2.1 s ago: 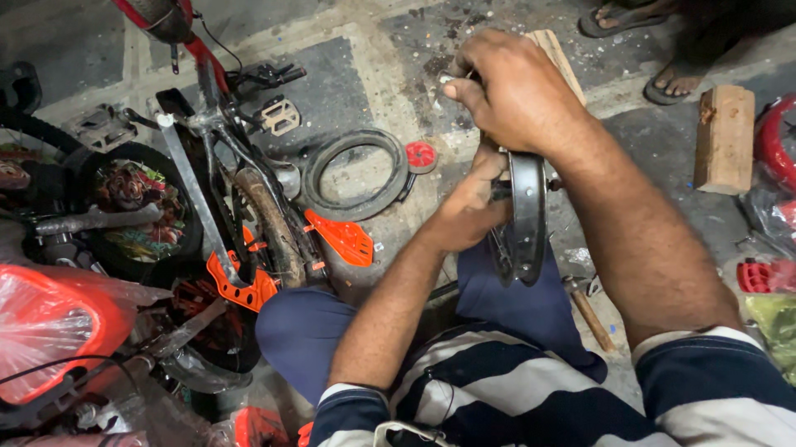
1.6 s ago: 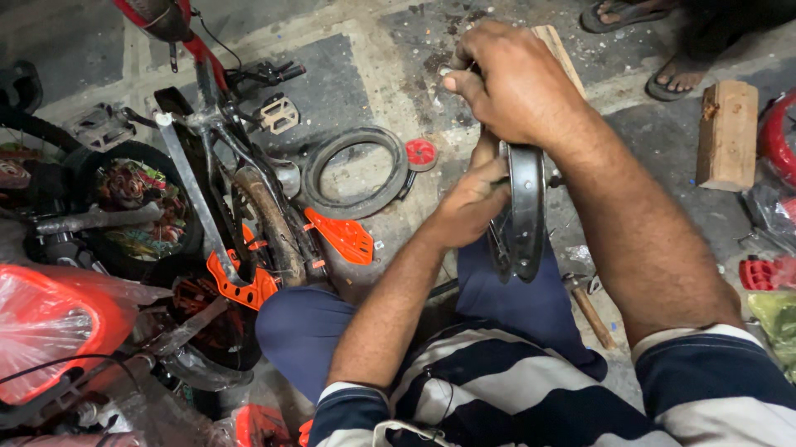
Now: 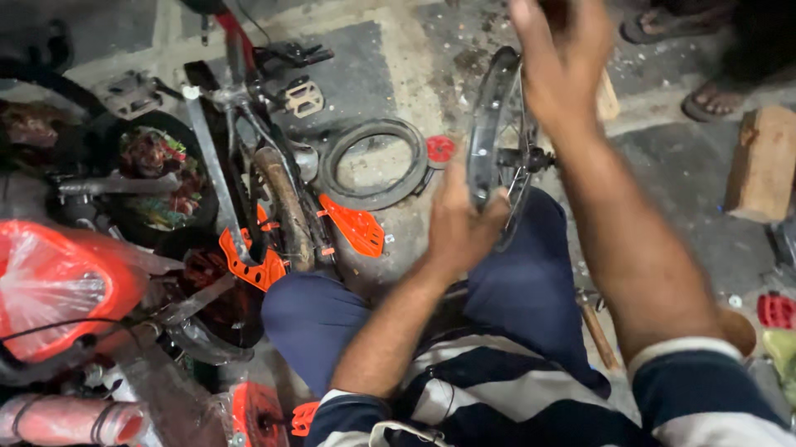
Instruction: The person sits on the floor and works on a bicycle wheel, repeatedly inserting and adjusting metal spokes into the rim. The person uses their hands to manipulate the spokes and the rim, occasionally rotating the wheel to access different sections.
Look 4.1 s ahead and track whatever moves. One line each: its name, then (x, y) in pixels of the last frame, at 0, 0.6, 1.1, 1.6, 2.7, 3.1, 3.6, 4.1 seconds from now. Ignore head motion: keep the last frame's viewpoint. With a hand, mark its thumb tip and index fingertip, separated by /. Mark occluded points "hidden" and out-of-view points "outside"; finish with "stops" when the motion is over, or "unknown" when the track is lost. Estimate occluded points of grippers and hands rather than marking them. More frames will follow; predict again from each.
left hand: (505, 192)/(468, 137) (476, 207)/(447, 145) (481, 218)/(446, 142) (489, 221)/(449, 138) (495, 234)/(444, 145) (495, 237)/(438, 150) (500, 235)/(449, 146) (500, 228)/(445, 142)
right hand: (519, 4)/outside (485, 171)/(495, 155) (484, 174)/(481, 154) (494, 177)/(500, 158) (485, 183)/(500, 156) (493, 190)/(483, 156) (494, 180)/(511, 154) (494, 181)/(511, 157)

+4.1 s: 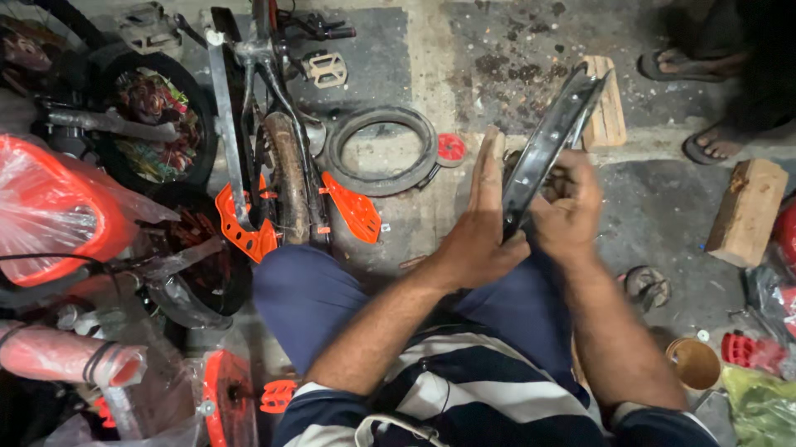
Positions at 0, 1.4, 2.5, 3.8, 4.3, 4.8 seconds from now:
small black spoked bicycle wheel rim: (547, 154) (557, 158) stops
left hand: (523, 232)/(486, 138) (523, 241)/(500, 140) (523, 242)/(507, 137) (515, 238)/(491, 137) (522, 232)/(487, 133) (525, 238)/(500, 133)
right hand: (519, 186)/(540, 165) (537, 197)/(540, 170) (544, 186)/(532, 166) (505, 184)/(506, 156) (516, 171)/(534, 158) (544, 187)/(550, 162)

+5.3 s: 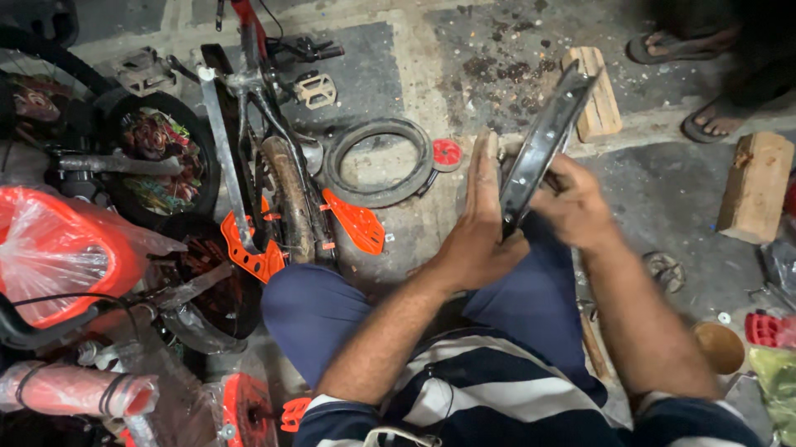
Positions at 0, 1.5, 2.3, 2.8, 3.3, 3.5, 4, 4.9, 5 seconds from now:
small black spoked bicycle wheel rim: (542, 151) (550, 165) (559, 183) (554, 172) (550, 176) (548, 175) (547, 176) (544, 178) (547, 170)
small silver spoke wrench: hidden (648, 148) (584, 60) (587, 40) (585, 41) (584, 42) (589, 46) (579, 53) (576, 57)
left hand: (517, 233)/(479, 140) (537, 245)/(518, 185) (531, 235)/(555, 202) (533, 196)/(547, 177) (528, 191)/(552, 176) (526, 191)/(549, 180) (515, 200)/(538, 180) (521, 195)/(522, 152) (545, 219)/(513, 144)
right hand: (524, 190)/(521, 154) (631, 167)/(653, 155) (574, 80)/(597, 68) (583, 56)/(597, 48) (575, 61)/(600, 54) (574, 60)/(601, 54) (576, 68)/(601, 57) (565, 68)/(595, 56) (562, 85)/(589, 73)

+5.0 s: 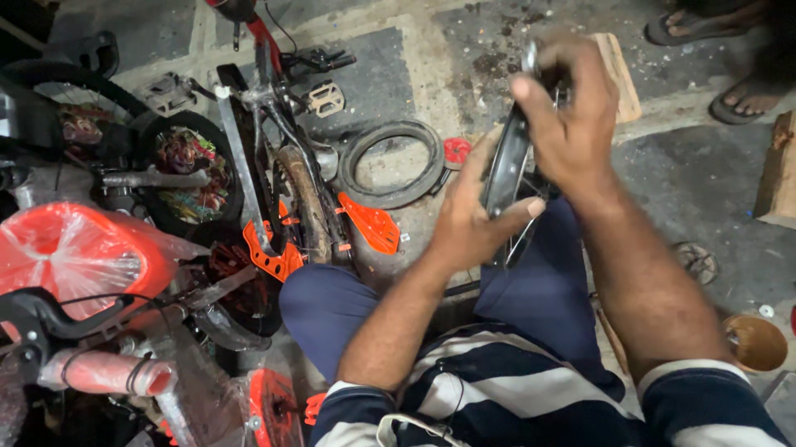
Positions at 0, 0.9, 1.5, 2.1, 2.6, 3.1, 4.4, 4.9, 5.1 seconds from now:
small black spoked bicycle wheel rim: (517, 164) (504, 167) (512, 156) (515, 156) (515, 159) (515, 159) (514, 154) (510, 151) (513, 148)
left hand: (522, 211)/(488, 141) (499, 237)/(470, 173) (515, 227)/(483, 155) (521, 220)/(487, 154) (523, 226)/(493, 154) (524, 218)/(497, 149) (517, 215)/(484, 149) stops
right hand: (518, 84)/(545, 71) (501, 208)/(486, 199) (501, 206)/(510, 184) (511, 211)/(529, 193) (509, 213)/(497, 193) (526, 208)/(534, 189) (506, 201)/(507, 183) (507, 193)/(524, 188) (525, 199)/(534, 185)

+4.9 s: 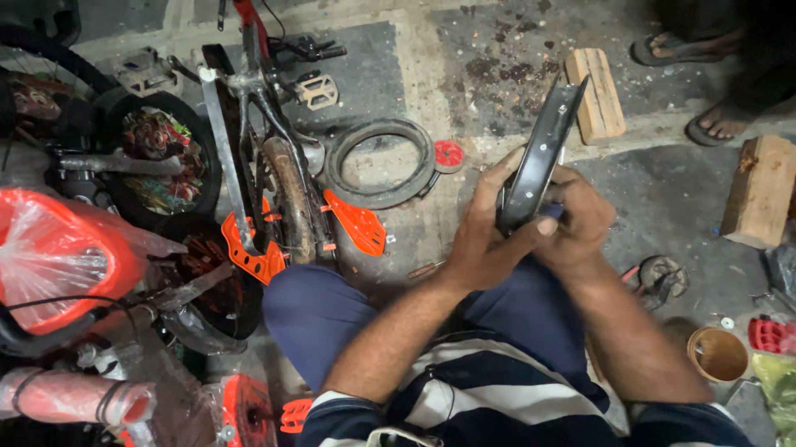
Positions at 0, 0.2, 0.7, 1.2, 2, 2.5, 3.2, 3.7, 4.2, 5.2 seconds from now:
small black spoked bicycle wheel rim: (541, 159) (543, 156) (535, 160) (531, 158) (544, 165) (549, 162) (530, 181) (570, 193) (549, 187) (517, 173)
small silver spoke wrench: hidden hidden hidden hidden hidden hidden hidden (705, 167) (626, 250) hidden
left hand: (549, 223)/(517, 155) (549, 226)/(516, 155) (544, 223)/(512, 155) (543, 221)/(513, 155) (545, 234)/(513, 166) (556, 234)/(527, 162) (551, 199)/(521, 135) (540, 176)/(619, 148) (505, 159)/(465, 84) (503, 158)/(491, 92)
right hand: (531, 202)/(548, 198) (547, 209)/(555, 194) (547, 215)/(524, 192) (534, 214)/(544, 196) (512, 214)/(517, 202) (532, 218)/(527, 194) (536, 198)/(528, 188) (690, 186)/(704, 182) (603, 256)/(638, 249) (488, 222)/(481, 205)

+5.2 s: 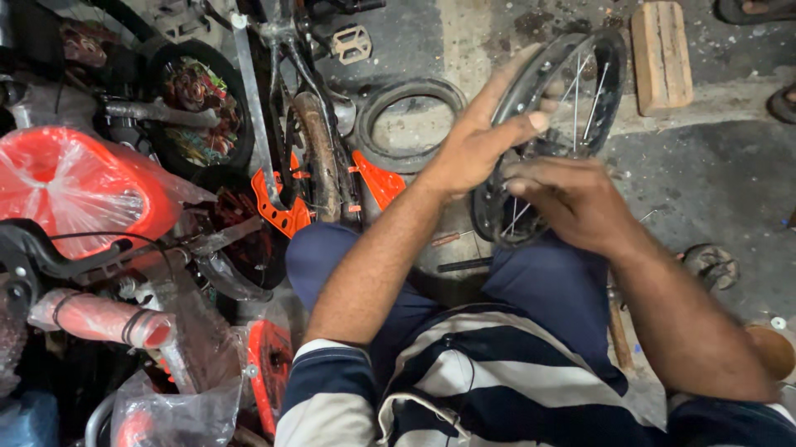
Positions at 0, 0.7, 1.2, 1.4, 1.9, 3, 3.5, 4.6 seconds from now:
small black spoked bicycle wheel rim: (552, 139) (554, 139) (549, 137) (556, 129) (559, 128) (562, 123) (568, 121) (561, 127)
left hand: (538, 120)/(533, 46) (567, 105)/(557, 43) (562, 87)/(551, 37) (587, 77)/(571, 29) (592, 54)/(571, 14) (605, 40)/(572, 4) (623, 42)/(593, 0) (615, 32)/outside
right hand: (515, 190)/(510, 172) (530, 201)/(526, 191) (513, 201)/(509, 173) (523, 212)/(514, 184) (552, 196)/(550, 171) (546, 165)/(563, 128) (552, 163)/(575, 166) (562, 159)/(575, 155)

